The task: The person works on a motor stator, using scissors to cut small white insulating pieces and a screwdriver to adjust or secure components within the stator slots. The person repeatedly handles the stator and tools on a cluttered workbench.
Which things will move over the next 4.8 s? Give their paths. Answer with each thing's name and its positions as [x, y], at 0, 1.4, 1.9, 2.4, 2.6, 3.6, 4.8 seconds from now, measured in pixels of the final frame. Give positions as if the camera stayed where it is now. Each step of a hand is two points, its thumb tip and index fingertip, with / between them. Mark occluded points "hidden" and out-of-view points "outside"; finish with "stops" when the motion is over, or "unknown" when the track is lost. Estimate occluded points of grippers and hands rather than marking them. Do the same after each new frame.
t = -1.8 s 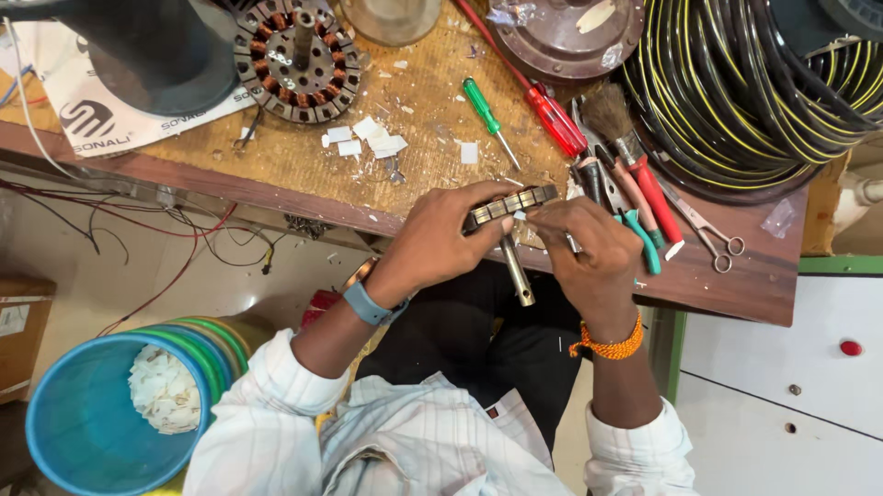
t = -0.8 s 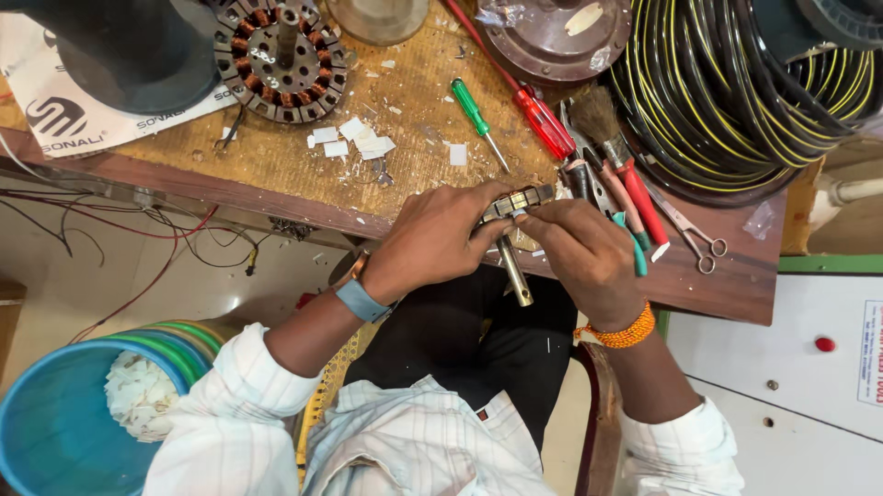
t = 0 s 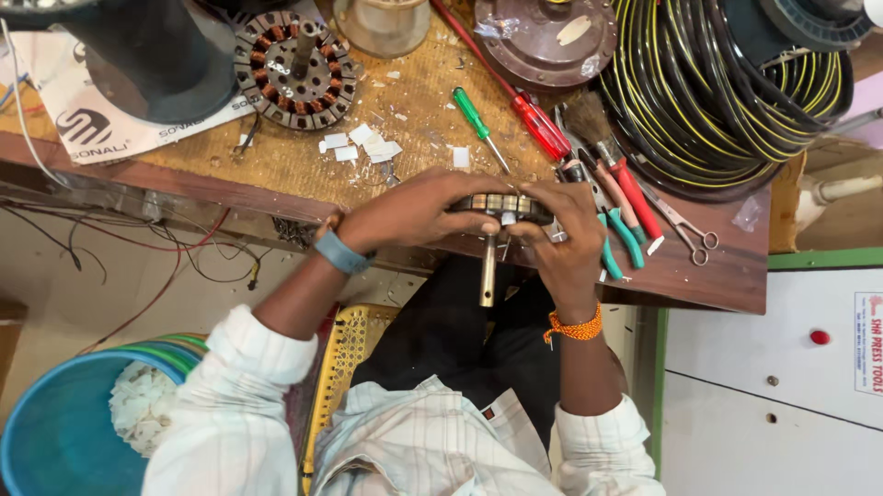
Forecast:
motor stator with shaft: [499, 207] [495, 230] [498, 226] [492, 240] [485, 251] stops
small white insulating piece: [508, 218] [498, 242] [502, 235] [495, 245] hidden hidden hidden
left hand: [494, 233]/[513, 185] [507, 249]/[486, 213] [509, 242]/[485, 211] [502, 255]/[480, 224] [493, 273]/[477, 237] [486, 291]/[464, 254] [476, 278]/[465, 255]
right hand: [505, 225]/[529, 184] [500, 253]/[511, 210] [507, 238]/[516, 200] [502, 252]/[513, 213] [507, 275]/[525, 226] [516, 288]/[519, 237] [510, 286]/[526, 237]

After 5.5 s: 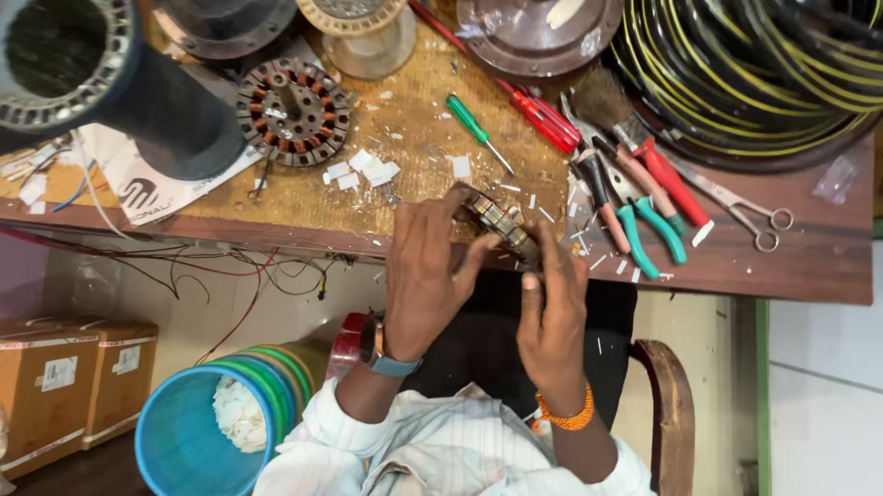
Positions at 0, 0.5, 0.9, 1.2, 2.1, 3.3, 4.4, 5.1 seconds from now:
motor stator with shaft: [498, 223] [471, 219] [468, 218] [506, 266] [509, 223] [517, 236] [512, 238] [521, 227]
green-handled screwdriver: [477, 131] [477, 131] [477, 131] [467, 134] [653, 234] [620, 257] [584, 227] [640, 295]
left hand: [494, 240]/[463, 192] [472, 241]/[435, 186] [463, 248]/[430, 178] [477, 286]/[515, 234] [489, 252]/[507, 194] [500, 256]/[521, 207] [511, 261]/[520, 216] [511, 252]/[517, 206]
right hand: [529, 273]/[543, 224] [516, 295]/[496, 274] [551, 160]/[537, 147] [480, 150]/[465, 116] [677, 237]/[655, 223] [599, 281]/[604, 232] [562, 244]/[569, 193] [631, 310]/[624, 268]

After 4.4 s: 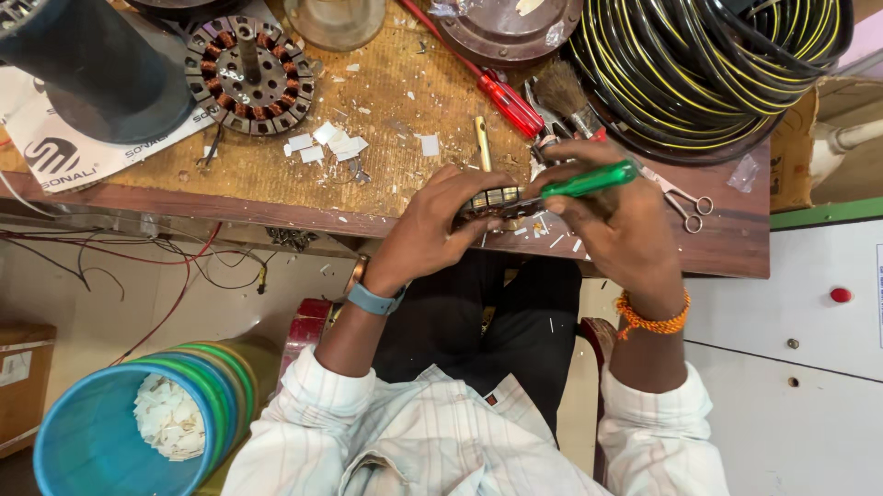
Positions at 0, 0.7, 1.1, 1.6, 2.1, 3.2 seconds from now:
motor stator with shaft: [494, 201] [502, 192] [502, 197] [510, 197] [496, 190] [488, 172]
green-handled screwdriver: [568, 187] [622, 249] [630, 262] [577, 264] [572, 241] [547, 221]
left hand: [492, 225]/[504, 178] [491, 217]/[499, 169] [490, 221]/[500, 175] [502, 228]/[515, 176] [500, 197]/[486, 161] [484, 173]/[487, 145]
right hand: [547, 203]/[556, 153] [616, 262]/[607, 225] [622, 265]/[620, 243] [558, 272]/[575, 244] [553, 255]/[556, 225] [514, 215]/[534, 202]

